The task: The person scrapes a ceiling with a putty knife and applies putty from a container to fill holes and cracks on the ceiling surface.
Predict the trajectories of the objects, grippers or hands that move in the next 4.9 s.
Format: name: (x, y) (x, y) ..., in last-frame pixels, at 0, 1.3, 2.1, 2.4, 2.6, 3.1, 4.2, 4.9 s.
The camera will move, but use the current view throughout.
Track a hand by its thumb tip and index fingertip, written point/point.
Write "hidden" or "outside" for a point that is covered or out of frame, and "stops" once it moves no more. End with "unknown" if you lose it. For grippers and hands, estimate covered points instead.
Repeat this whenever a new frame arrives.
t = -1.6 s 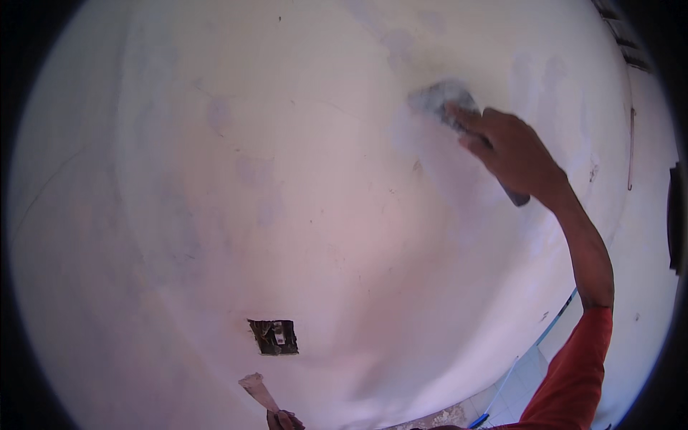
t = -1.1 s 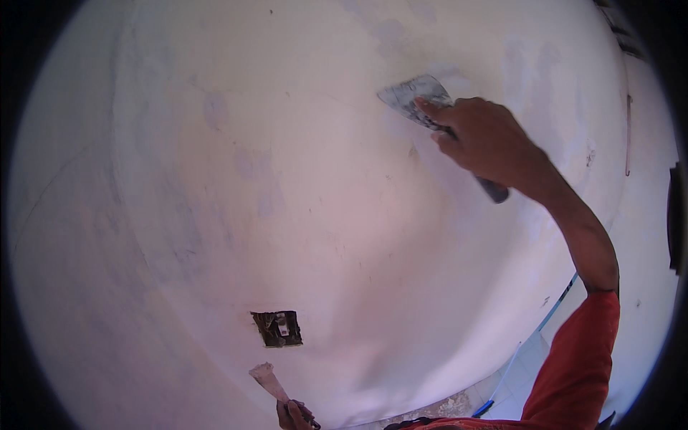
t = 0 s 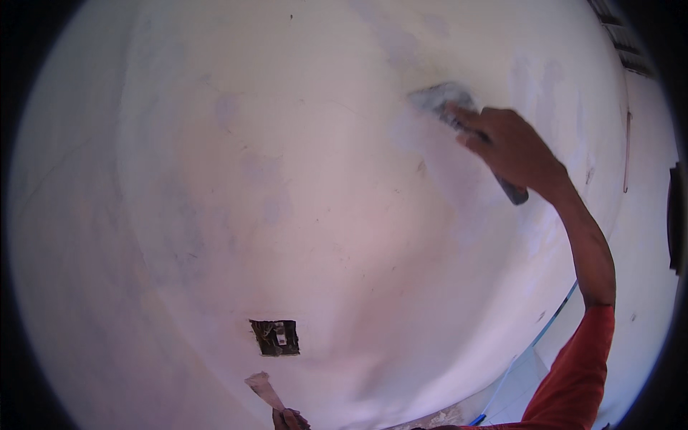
wide putty knife: (454, 110) (445, 237) (366, 360) (420, 334) (510, 266) (551, 93) (502, 30) (504, 51)
narrow putty knife: (271, 399) (289, 386) (326, 380) (298, 382) (311, 378) (314, 375) (317, 371) (297, 386)
left hand: (286, 411)/(294, 415) (303, 405)/(305, 400) (336, 402)/(330, 387) (315, 403)/(321, 404) (321, 398)/(329, 402) (324, 394)/(330, 398) (324, 389)/(335, 394) (314, 408)/(322, 408)
right hand: (459, 137)/(449, 105) (467, 274)/(445, 238) (391, 377)/(368, 360) (437, 349)/(418, 327) (519, 283)/(504, 260) (557, 110)/(545, 90) (501, 33)/(503, 38) (529, 77)/(501, 47)

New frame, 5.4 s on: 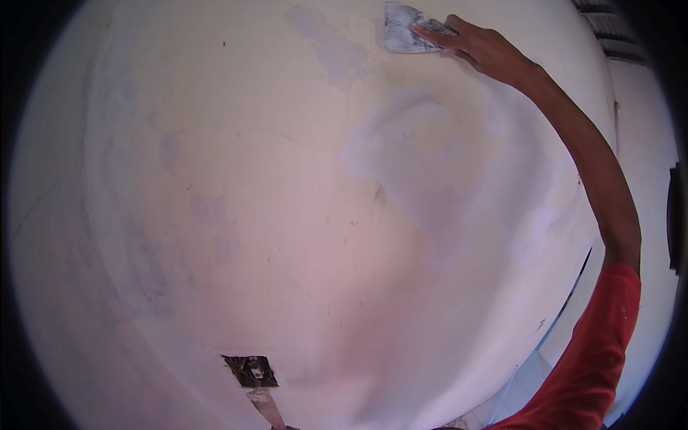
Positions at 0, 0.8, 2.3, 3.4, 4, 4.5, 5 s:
wide putty knife: (424, 33) (421, 34) (428, 35) (442, 25) (437, 16) (466, 66) (455, 91)
right hand: (451, 50)/(413, 30) (451, 47)/(420, 29) (454, 53)/(426, 30) (461, 36)/(452, 23) (449, 25)/(453, 25) (480, 77)/(473, 66) (464, 116)/(456, 84)

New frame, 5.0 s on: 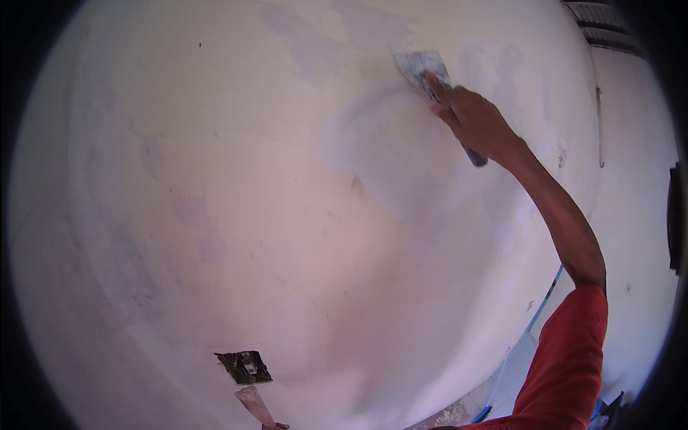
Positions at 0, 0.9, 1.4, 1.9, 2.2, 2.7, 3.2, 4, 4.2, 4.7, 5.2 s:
wide putty knife: (432, 82) (454, 38) (453, 219) (435, 294) (412, 346) (389, 371) (391, 373) (483, 96) (477, 37) (466, 65) (455, 13)
narrow putty knife: (259, 411) (259, 413) (270, 413) (360, 385) (379, 402) (369, 428) (353, 416) (314, 398) (325, 395) (320, 389) (334, 385)
left hand: (277, 428)/(285, 428) (273, 429)/outside (280, 426)/(291, 427) (365, 409)/(362, 392) (382, 428)/(382, 409) outside outside (321, 419)/(334, 420) (334, 416)/(342, 415) (329, 411)/(339, 412) (344, 408)/(352, 408)
right hand: (441, 106)/(433, 74) (451, 44)/(461, 44) (464, 235)/(445, 205) (461, 295)/(436, 309) (437, 352)/(409, 333) (415, 381)/(390, 368) (421, 387)/(395, 366) (492, 124)/(486, 93) (486, 57)/(478, 40) (480, 88)/(468, 65) (484, 29)/(458, 7)

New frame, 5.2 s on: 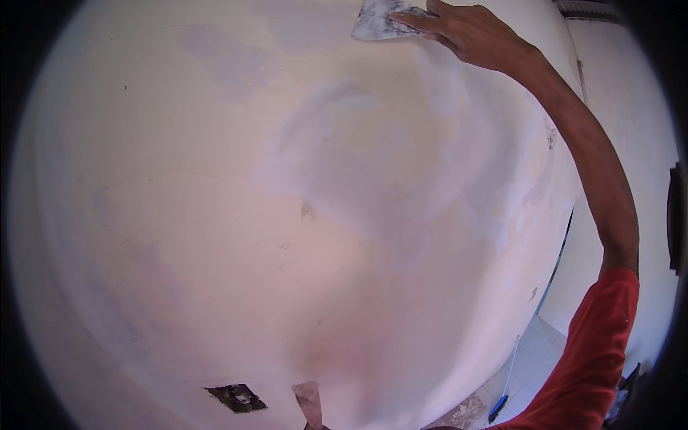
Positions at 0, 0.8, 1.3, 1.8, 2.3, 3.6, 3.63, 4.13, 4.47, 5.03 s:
wide putty knife: (398, 21) (389, 32) (443, 79) (370, 71) (381, 41) (441, 55) (441, 67) (466, 61) (466, 120) (450, 103)
narrow putty knife: (312, 411) (305, 415) (304, 422) (308, 423) (307, 425) (316, 419) (316, 419) (323, 421) (321, 420) (316, 425)
left hand: outside/(329, 429) outside outside outside outside outside outside outside outside outside
right hand: (439, 34)/(400, 13) (425, 58)/(391, 25) (463, 102)/(443, 72) (372, 98)/(366, 69) (380, 61)/(381, 40) (458, 81)/(448, 55) (455, 94)/(445, 67) (462, 64)/(462, 76) (472, 127)/(465, 106) (456, 108)/(448, 90)

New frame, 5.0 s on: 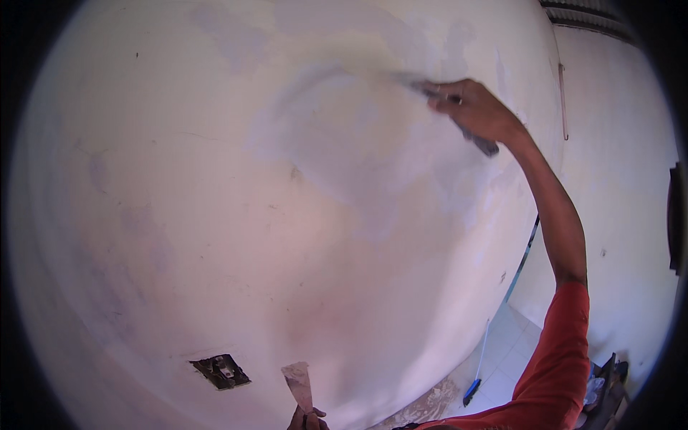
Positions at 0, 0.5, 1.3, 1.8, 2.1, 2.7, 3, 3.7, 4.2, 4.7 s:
wide putty knife: (426, 88) (436, 116) (457, 69) (460, 80) (433, 107) (384, 350) (353, 381) (316, 392) (317, 384) (368, 364)
narrow putty knife: (302, 395) (300, 397) (308, 393) (307, 392) (305, 396) (301, 386) (294, 402) (290, 394) (287, 392) (300, 398)
left hand: (309, 412)/(322, 415) (309, 414)/(322, 419) (314, 412)/(325, 415) (313, 410)/(324, 413) (314, 413)/(324, 416) (308, 405)/(316, 402) (299, 420)/(295, 402) (307, 424)/(289, 403) (304, 425)/(287, 407) (317, 408)/(317, 402)
right hand: (431, 92)/(425, 77) (445, 120)/(438, 106) (455, 67)/(453, 75) (452, 88)/(453, 91) (434, 123)/(434, 121) (403, 356)/(386, 356) (375, 375)/(363, 384) (347, 398)/(323, 386) (350, 392)/(328, 380) (361, 387)/(355, 383)

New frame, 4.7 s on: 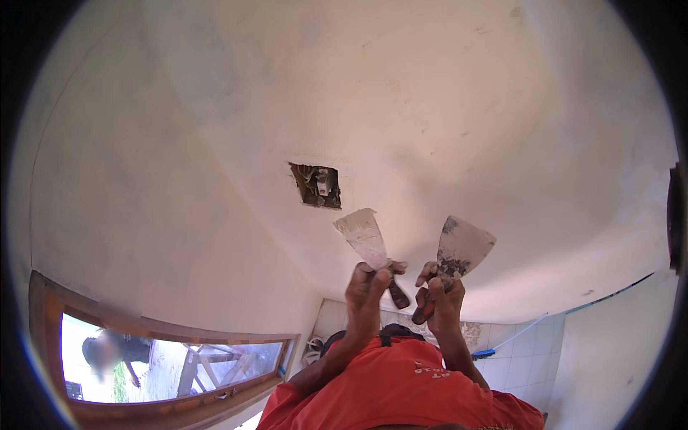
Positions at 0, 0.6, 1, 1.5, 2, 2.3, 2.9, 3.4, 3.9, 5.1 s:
wide putty knife: (456, 261) (534, 289) (551, 285) (549, 289) (545, 286) (543, 287) (538, 282) (541, 281) (540, 282) (428, 269)
narrow putty knife: (373, 252) (508, 248) (535, 241) (530, 248) (511, 251) (504, 250) (501, 250) (507, 247) (512, 246) (325, 278)
left hand: (381, 271)/(385, 264) (423, 175)/(380, 125) (438, 183)/(444, 149) (414, 167)/(415, 134) (467, 119)/(481, 69) (463, 148)/(476, 107) (462, 134)/(471, 89) (442, 141)/(451, 102) (443, 177)/(457, 148) (355, 302)/(361, 276)
right hand: (433, 279)/(430, 270) (498, 290)/(501, 283) (523, 284)/(524, 276) (522, 286)/(525, 279) (517, 287)/(519, 282) (514, 287)/(516, 283) (510, 288)/(511, 284) (513, 286)/(515, 282) (514, 284)/(516, 280) (404, 302)/(395, 287)

